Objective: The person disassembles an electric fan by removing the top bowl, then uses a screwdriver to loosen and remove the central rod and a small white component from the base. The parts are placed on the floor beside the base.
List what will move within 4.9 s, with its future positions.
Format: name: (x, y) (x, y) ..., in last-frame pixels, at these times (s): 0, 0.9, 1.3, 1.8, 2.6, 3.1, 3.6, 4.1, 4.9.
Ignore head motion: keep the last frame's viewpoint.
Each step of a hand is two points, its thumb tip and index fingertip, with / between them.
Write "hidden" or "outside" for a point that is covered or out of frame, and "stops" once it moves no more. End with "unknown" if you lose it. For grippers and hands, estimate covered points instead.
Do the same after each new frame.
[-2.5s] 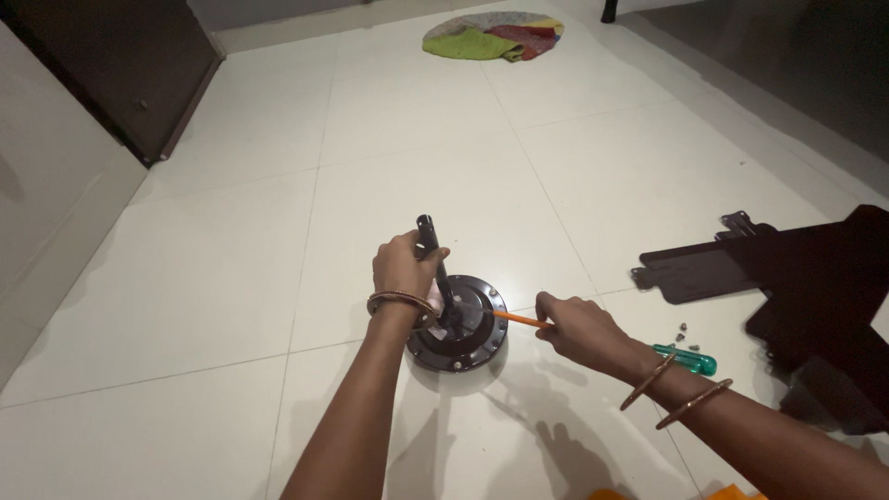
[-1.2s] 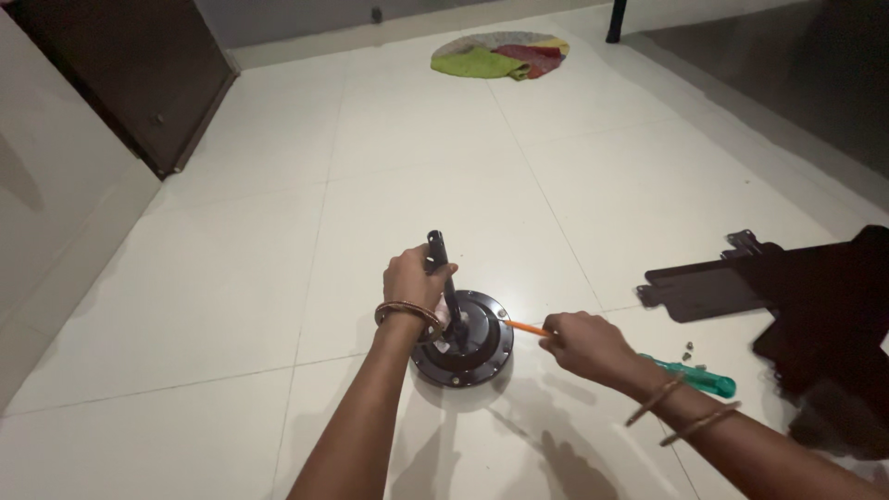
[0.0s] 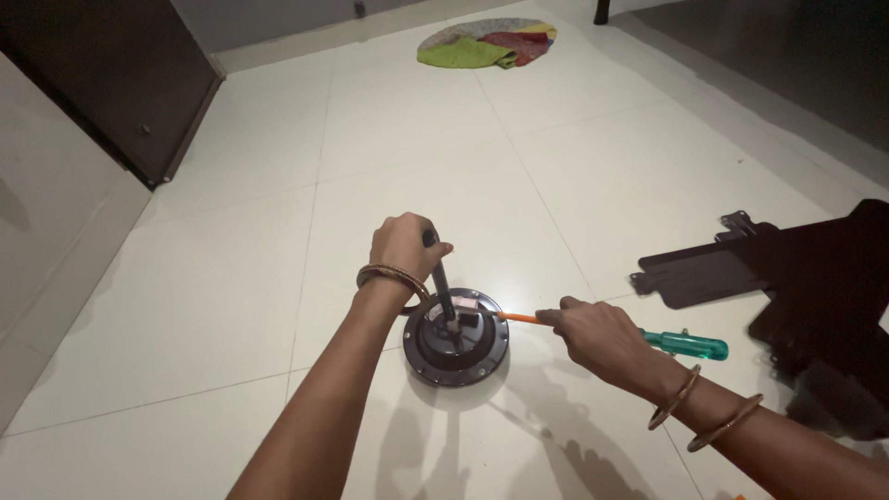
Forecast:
left hand: (450, 250)/(434, 247) (443, 246)/(425, 246) (439, 246)/(422, 247) stops
right hand: (563, 326)/(544, 318) (561, 324)/(545, 316) (544, 320)/(545, 316) (539, 331)/(544, 321) (535, 332)/(546, 321) (554, 316)/(557, 323) (560, 320)/(540, 311) (560, 323)/(538, 315) (584, 325)/(585, 321)

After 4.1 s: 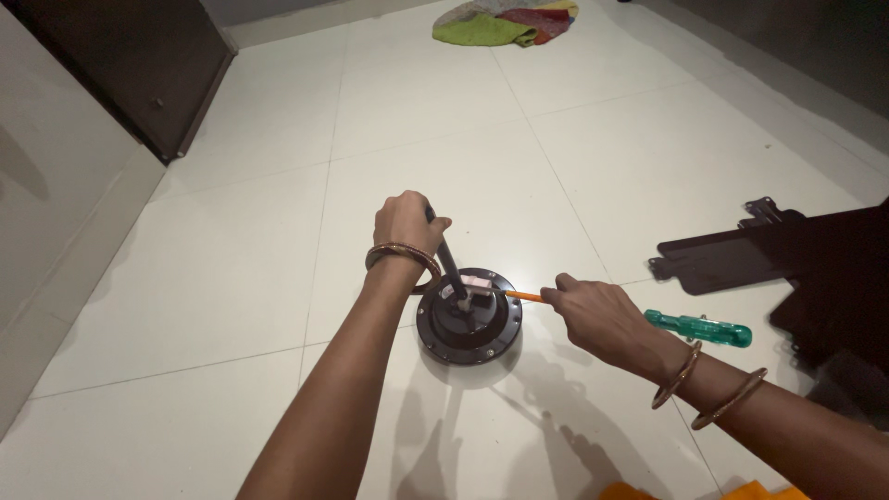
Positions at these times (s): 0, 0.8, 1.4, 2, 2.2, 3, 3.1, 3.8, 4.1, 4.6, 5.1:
orange screwdriver with green handle: (621, 312) (618, 315) (621, 340) (630, 346) stops
left hand: (446, 224)/(429, 227) (449, 224)/(431, 228) (447, 224)/(428, 228) (452, 220)/(432, 221) (457, 224)/(437, 227) (466, 328)/(444, 302) (466, 330)/(446, 304) stops
right hand: (574, 306)/(551, 297) (597, 309)/(599, 305) (608, 336)/(607, 334) (586, 329)/(591, 317) (549, 287)/(542, 261) (443, 211)/(461, 213) (444, 214)/(454, 215) (445, 220)/(450, 225) (444, 227)/(426, 231) (448, 223)/(449, 229) (429, 223)/(444, 220)

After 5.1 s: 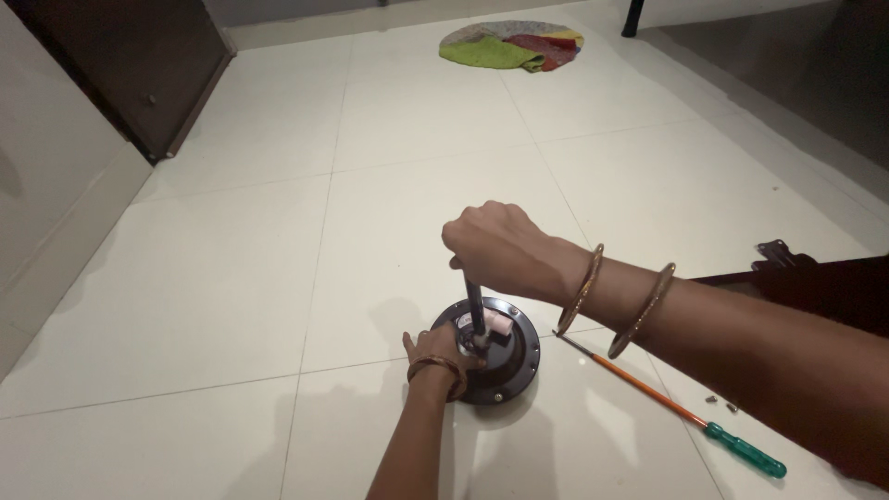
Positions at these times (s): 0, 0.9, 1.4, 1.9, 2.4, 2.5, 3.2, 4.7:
right hand: (462, 259)/(479, 256) (479, 254)/(486, 260) (453, 273)/(475, 257) (486, 270)/(488, 270) (475, 258)/(479, 266) (482, 263)/(480, 270) (480, 268)/(478, 273) (493, 256)/(482, 267)

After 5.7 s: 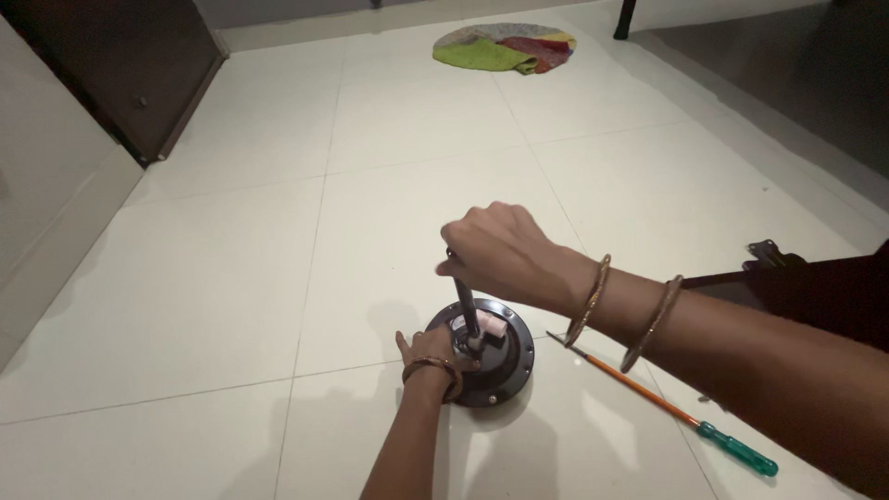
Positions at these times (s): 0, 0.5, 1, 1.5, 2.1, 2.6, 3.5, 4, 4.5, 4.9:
right hand: (453, 269)/(481, 263) (461, 273)/(445, 258) (471, 255)/(473, 266) (461, 256)/(480, 258) (443, 286)/(448, 259) (488, 258)/(475, 269) (486, 270)/(460, 275) (487, 253)/(490, 263) (465, 258)/(476, 263) (484, 262)/(478, 262)

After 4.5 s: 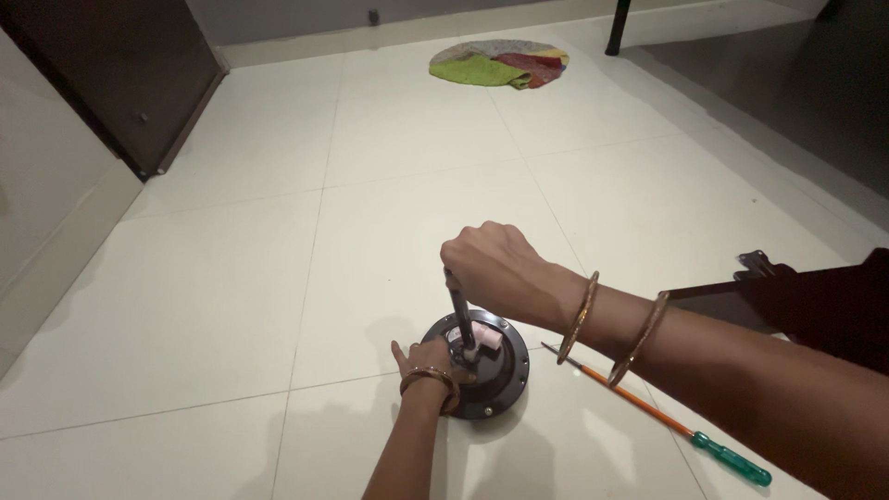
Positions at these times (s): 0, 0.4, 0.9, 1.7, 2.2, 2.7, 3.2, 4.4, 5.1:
left hand: (474, 385)/(443, 359) (475, 384)/(446, 363) (478, 307)/(467, 297) (479, 298)/(451, 306) (468, 281)/(462, 271) (467, 269)/(441, 275) (457, 269)/(442, 263) (464, 253)/(461, 244) (473, 261)/(461, 257)
right hand: (462, 271)/(473, 276) (481, 275)/(475, 275) (478, 277)/(458, 255) (477, 339)/(479, 338) (474, 340)/(479, 341) (472, 340)/(482, 346) (472, 337)/(476, 336) (458, 284)/(459, 274) (465, 282)/(469, 276)

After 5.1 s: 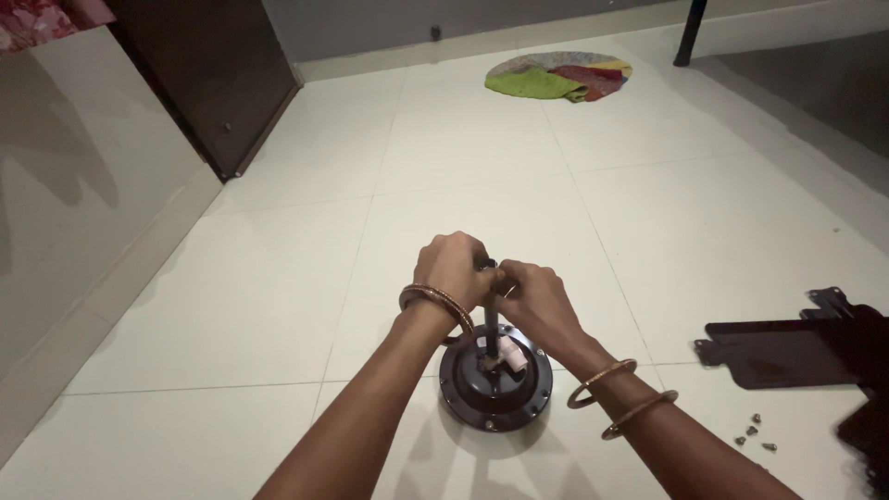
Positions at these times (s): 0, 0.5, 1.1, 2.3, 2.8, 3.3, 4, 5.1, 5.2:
black fan rod: (490, 307) (491, 310) (489, 309) (545, 277) (851, 378) outside outside outside outside
left hand: (495, 274)/(484, 269) (497, 275)/(480, 268) (486, 288)/(479, 271) (493, 338)/(491, 322) (735, 391)/(732, 387) (885, 451)/(868, 442) (854, 471)/(804, 442) outside/(873, 462) outside/(858, 463)
right hand: (486, 294)/(493, 288) (491, 297)/(496, 289) (485, 288)/(490, 286) (554, 261)/(548, 249) outside outside outside outside outside

